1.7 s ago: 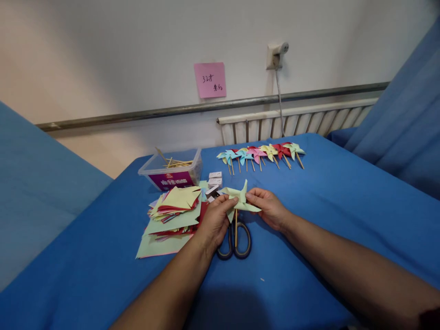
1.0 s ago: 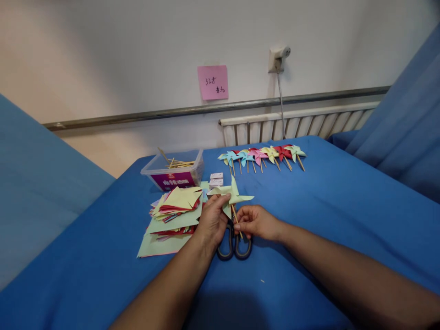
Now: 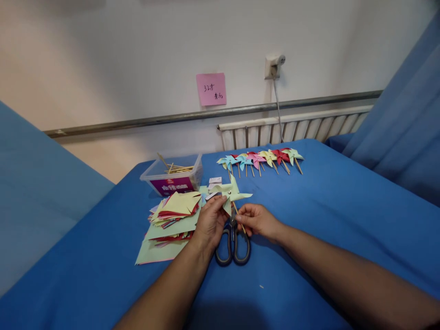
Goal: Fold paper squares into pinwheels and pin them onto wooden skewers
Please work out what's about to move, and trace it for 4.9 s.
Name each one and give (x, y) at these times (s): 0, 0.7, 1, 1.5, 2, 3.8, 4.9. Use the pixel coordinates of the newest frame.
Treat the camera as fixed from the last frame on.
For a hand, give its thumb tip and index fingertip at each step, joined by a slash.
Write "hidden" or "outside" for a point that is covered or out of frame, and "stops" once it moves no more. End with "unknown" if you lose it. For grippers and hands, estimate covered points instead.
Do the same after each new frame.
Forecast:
pale green paper pinwheel on a wooden skewer: (230, 193) (226, 193) (224, 196) (220, 192) (239, 161) (236, 162) (236, 162)
left hand: (227, 197)/(226, 199) (228, 195)/(224, 192) (226, 194)/(222, 194) (223, 193)/(218, 194) (226, 199)/(223, 196) (239, 213)/(242, 208) (195, 208)/(188, 205)
right hand: (234, 217)/(239, 219) (231, 220)/(238, 218) (230, 222)/(237, 219) (233, 225)/(238, 226) (240, 182)/(242, 186) (241, 213)/(235, 207) (238, 214)/(233, 214)

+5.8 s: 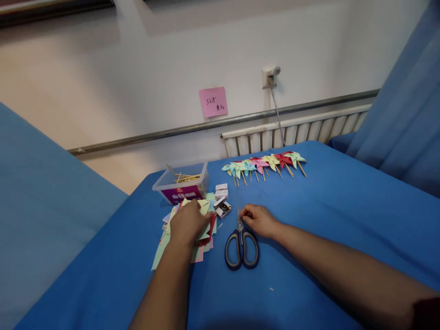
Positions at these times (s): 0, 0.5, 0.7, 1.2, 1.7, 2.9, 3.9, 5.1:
pale yellow paper square with diagonal slits: (197, 206) (197, 205) (197, 205) (194, 205) hidden (239, 200) (238, 200) (233, 200)
right hand: (245, 218)/(240, 219) (245, 219)/(240, 219) (245, 219)/(240, 219) (245, 219)/(241, 219) (245, 219)/(241, 219) (242, 207)/(241, 209) (241, 207)/(242, 211) (248, 202)/(247, 203)

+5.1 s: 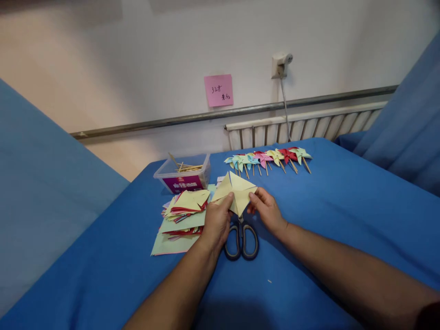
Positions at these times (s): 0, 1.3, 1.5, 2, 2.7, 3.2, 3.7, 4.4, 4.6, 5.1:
pale yellow paper square with diagonal slits: (234, 192) (237, 194) (237, 194) (236, 195) (241, 201) (246, 214) (246, 201) stops
left hand: (236, 192)/(235, 187) (244, 202)/(243, 190) (244, 202)/(243, 189) (245, 202)/(245, 192) (244, 205)/(246, 197) (248, 223)/(249, 223) (245, 206)/(244, 202) (245, 201)/(246, 203) stops
right hand: (250, 194)/(248, 195) (247, 201)/(249, 205) (246, 201)/(248, 205) (245, 202)/(247, 207) (250, 196)/(253, 188) (244, 218)/(244, 207) (246, 199)/(249, 194) stops

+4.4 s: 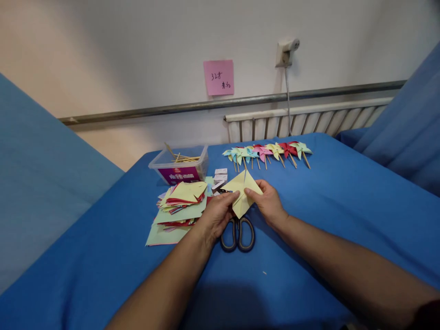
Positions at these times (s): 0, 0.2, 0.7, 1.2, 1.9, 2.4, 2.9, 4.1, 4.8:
pale yellow paper square with diagonal slits: (242, 191) (242, 191) (242, 192) (243, 192) (231, 188) (236, 190) (237, 190) (236, 190) (242, 203)
left hand: (242, 194)/(243, 196) (242, 194)/(242, 197) (242, 196)/(241, 196) (244, 197)/(243, 198) (230, 190)/(232, 183) (241, 194)/(235, 194) (244, 194)/(238, 197) (244, 195)/(239, 196) (240, 207)/(240, 209)
right hand: (246, 190)/(249, 186) (245, 190)/(248, 186) (245, 190)/(248, 188) (246, 189)/(248, 190) (241, 206)/(235, 196) (245, 197)/(245, 200) (247, 194)/(249, 199) (246, 195)/(247, 200) (243, 203)/(242, 191)

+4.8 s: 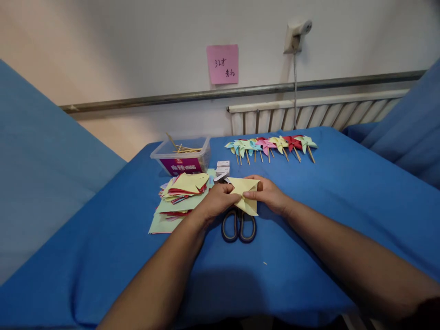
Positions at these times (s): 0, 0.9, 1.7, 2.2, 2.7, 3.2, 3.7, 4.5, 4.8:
pale yellow paper square with diagonal slits: (243, 194) (245, 183) (243, 183) (233, 179) (238, 180) (239, 183) stops
left hand: (241, 199)/(241, 201) (243, 186)/(243, 183) (243, 186)/(243, 181) (232, 181)/(233, 174) (241, 184)/(241, 179) (243, 186)/(241, 180) stops
right hand: (244, 195)/(244, 183) (246, 183)/(252, 177) (247, 184)/(251, 176) (243, 195)/(238, 189) (246, 188)/(246, 190) stops

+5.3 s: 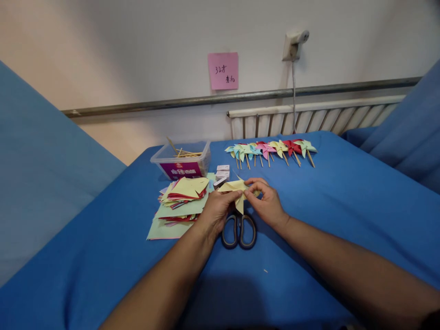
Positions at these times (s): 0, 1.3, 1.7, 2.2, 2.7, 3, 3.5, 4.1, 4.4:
pale yellow paper square with diagonal slits: (239, 190) (242, 204) (240, 191) (237, 186) stops
left hand: (244, 192)/(244, 189) (242, 206)/(240, 207) (239, 194)/(235, 196) (238, 189)/(235, 193) (243, 192)/(239, 195) stops
right hand: (247, 192)/(249, 196) (242, 202)/(243, 195) (247, 190)/(251, 188) stops

